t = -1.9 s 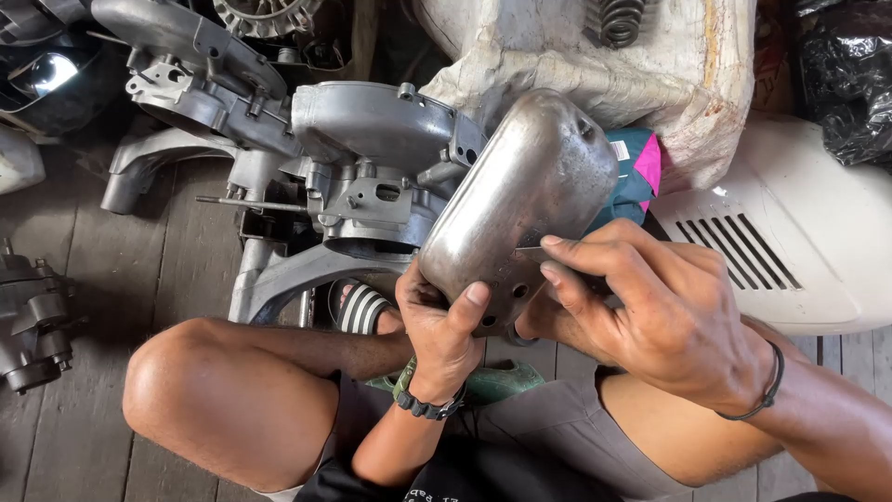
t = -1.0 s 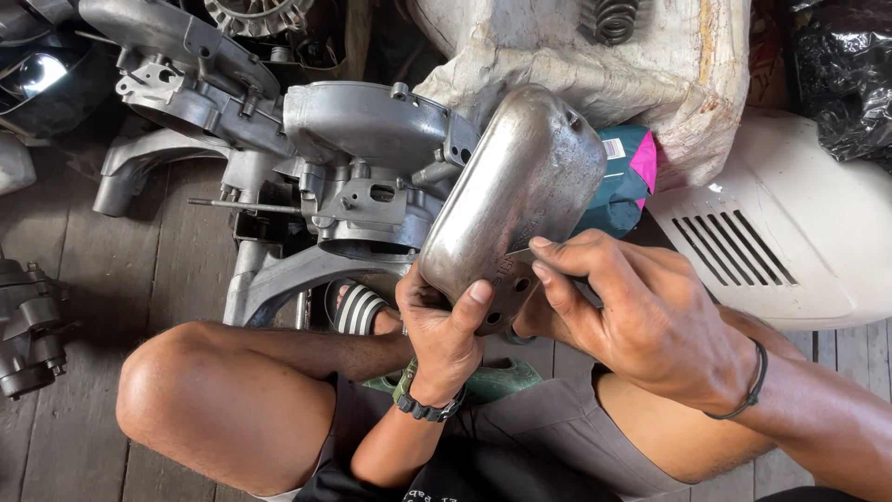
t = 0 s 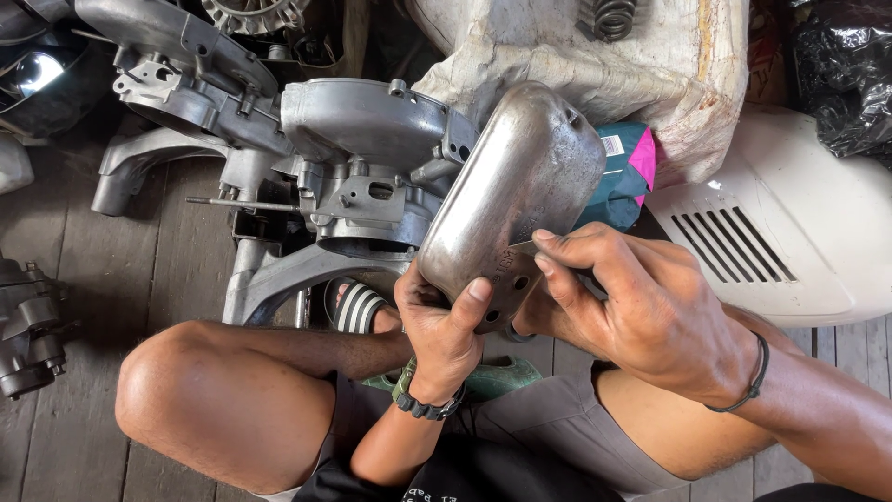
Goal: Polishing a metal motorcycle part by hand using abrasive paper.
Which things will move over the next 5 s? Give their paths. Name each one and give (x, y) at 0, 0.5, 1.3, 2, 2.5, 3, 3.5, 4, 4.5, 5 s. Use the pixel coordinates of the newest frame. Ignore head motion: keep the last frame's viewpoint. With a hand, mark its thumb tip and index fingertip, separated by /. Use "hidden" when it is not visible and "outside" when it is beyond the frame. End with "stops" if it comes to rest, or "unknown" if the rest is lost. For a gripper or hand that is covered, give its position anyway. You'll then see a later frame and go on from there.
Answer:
shiny oblong metal cover: (514, 197) (512, 196) (512, 198) (510, 199) (530, 204) (539, 199) (589, 158) (561, 187) (558, 189) (555, 195)
thin dark abrasive strip: (541, 252) (538, 254) (533, 261) (525, 265) (520, 272) (552, 252) (645, 191) (560, 240) (564, 231) (571, 211)
left hand: (481, 289)/(465, 248) (480, 287)/(463, 250) (474, 289)/(463, 250) (474, 289)/(458, 248) (499, 305)/(487, 276) (523, 305)/(496, 284) (553, 278)/(513, 277) (533, 289)/(518, 274) (518, 286)/(506, 258) (512, 285)/(503, 263)
right hand: (542, 274)/(554, 244) (546, 271)/(556, 249) (539, 278)/(553, 261) (530, 278)/(545, 265) (541, 287)/(529, 255) (558, 265)/(555, 233) (679, 198)/(666, 166) (600, 278)/(571, 226) (586, 262)/(576, 222) (580, 236)/(579, 202)

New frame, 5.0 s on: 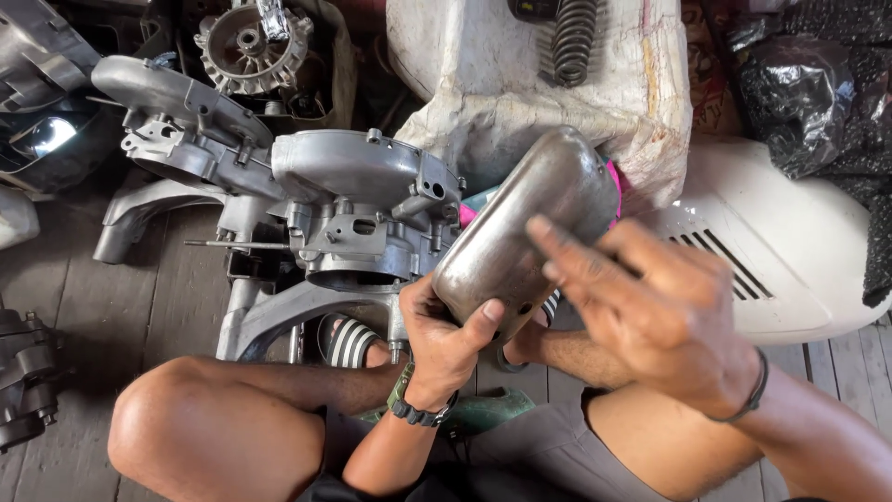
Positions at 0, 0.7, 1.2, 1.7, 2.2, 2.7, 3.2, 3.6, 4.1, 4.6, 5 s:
thin dark abrasive strip: (534, 240) (524, 235) (523, 236) (527, 234) (523, 236) (531, 229) (534, 234) (534, 241) (540, 238) (531, 237) (505, 267)
left hand: (489, 309)/(483, 290) (490, 308)/(483, 290) (489, 307)/(482, 289) (492, 308)/(482, 289) (492, 307)/(483, 291) (493, 307)/(482, 292) (493, 311)/(480, 302) (490, 312)/(469, 315) stops
right hand: (546, 261)/(537, 232) (546, 253)/(527, 224) (544, 254)/(527, 228) (546, 252)/(530, 223) (544, 260)/(525, 229) (560, 248)/(535, 214) (553, 245)/(537, 223) (559, 265)/(537, 232) (560, 262)/(541, 232) (556, 257)/(532, 226) (530, 308)/(509, 255)

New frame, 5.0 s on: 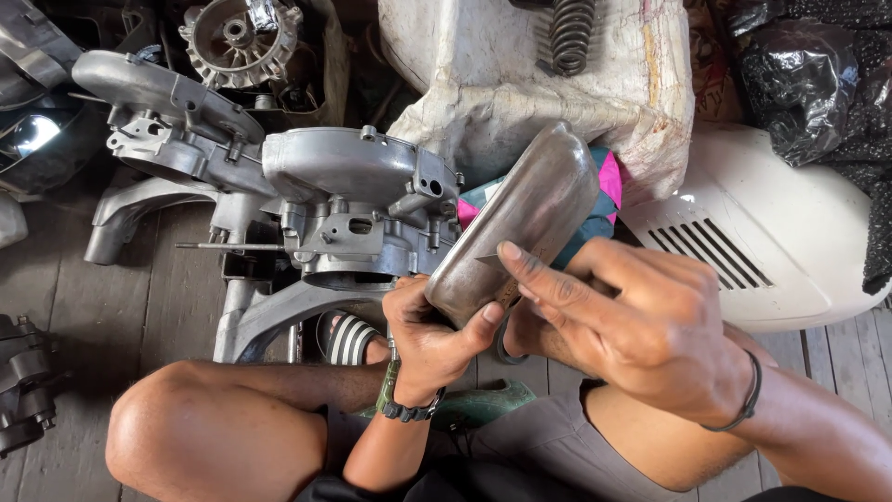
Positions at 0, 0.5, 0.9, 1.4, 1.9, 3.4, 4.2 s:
thin dark abrasive strip: (503, 266) (521, 256) (539, 235) (518, 261) (524, 262) (553, 228) (565, 215)
right hand: (529, 307)/(507, 255) (549, 269)/(524, 247) (558, 255)/(544, 232) (558, 285)/(521, 248) (552, 283)/(525, 252) (567, 243)/(555, 223) (581, 243)/(574, 207)

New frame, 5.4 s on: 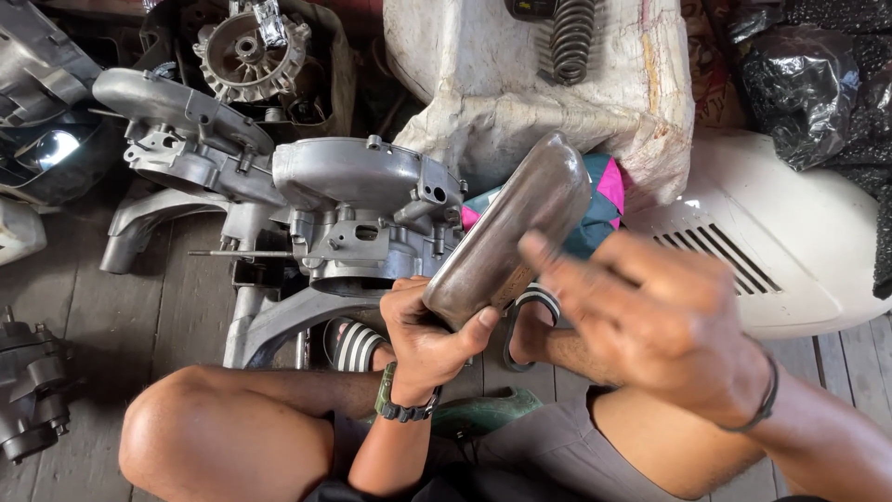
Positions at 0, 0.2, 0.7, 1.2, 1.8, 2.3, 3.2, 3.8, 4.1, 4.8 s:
thin dark abrasive strip: (530, 259) (546, 234) (537, 245) (536, 256) (548, 236) (545, 241) (536, 261) (530, 266) (516, 287) (543, 243)
right hand: (549, 278)/(530, 248) (571, 255)/(550, 222) (571, 251)/(551, 223) (562, 270)/(540, 253) (575, 258)/(555, 230) (570, 259)/(556, 237) (551, 279)/(533, 259) (554, 288)/(536, 267) (545, 329)/(521, 282) (577, 261)/(554, 235)

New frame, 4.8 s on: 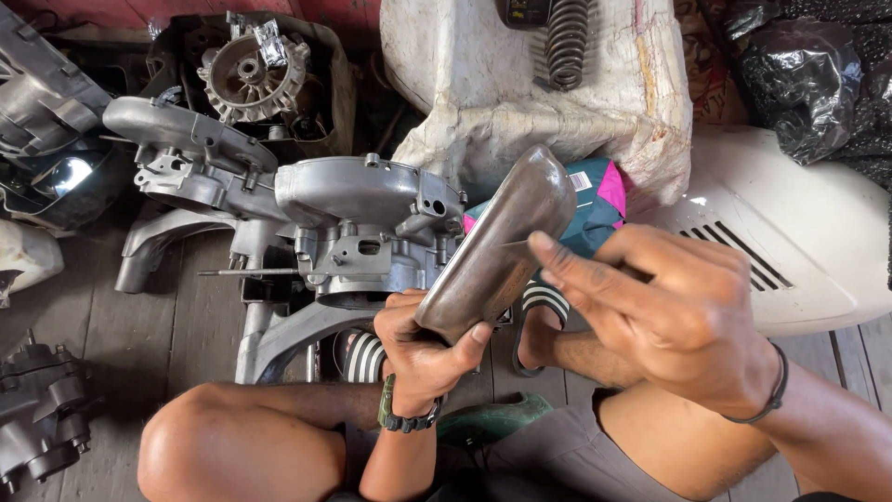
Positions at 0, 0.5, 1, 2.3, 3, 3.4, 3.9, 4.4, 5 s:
thin dark abrasive strip: (531, 252) (509, 294) (496, 308) (522, 265) (498, 288) (522, 265) (518, 253) (523, 256) (536, 235)
left hand: (483, 332)/(453, 334) (482, 336)/(449, 340) (483, 340)/(456, 343) (486, 335)/(455, 337) (475, 331)/(460, 327) (481, 330)/(468, 324) (483, 325)/(470, 314) (484, 326)/(473, 316) (481, 320)/(472, 309)
right hand: (566, 268)/(540, 244) (526, 328)/(512, 280) (530, 340)/(503, 307) (557, 283)/(532, 255) (509, 327)/(498, 285) (535, 282)/(523, 267) (544, 273)/(525, 249) (539, 272)/(528, 252) (552, 259)/(542, 237)

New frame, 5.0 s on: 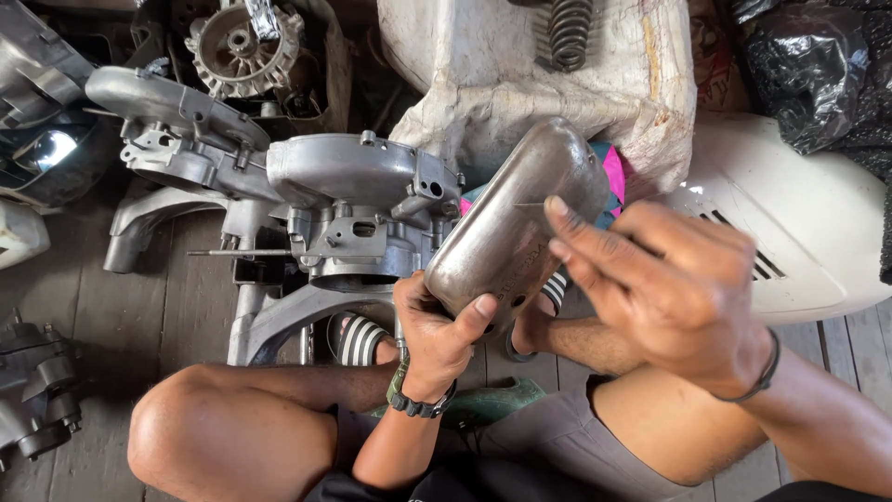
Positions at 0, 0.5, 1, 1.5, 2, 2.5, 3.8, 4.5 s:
shiny oblong metal cover: (517, 223) (512, 232) (497, 237) (499, 219) (478, 194) (468, 211) (467, 221) (468, 223)
thin dark abrasive strip: (544, 218) (547, 216) (518, 249) (509, 235) (502, 207) (499, 208) (522, 198) (491, 238)
left hand: (483, 304)/(474, 292) (478, 306)/(475, 285) (453, 305)/(454, 257) (468, 293)/(461, 253) (466, 266)/(439, 253) (458, 276)/(443, 254) (455, 288)/(432, 276) (454, 293)/(424, 288)
right hand: (559, 242)/(550, 219) (571, 238)/(557, 209) (545, 268)/(518, 240) (538, 255)/(507, 221) (527, 232)/(503, 199) (519, 234)/(499, 206) (539, 228)/(531, 197) (517, 264)/(496, 225)

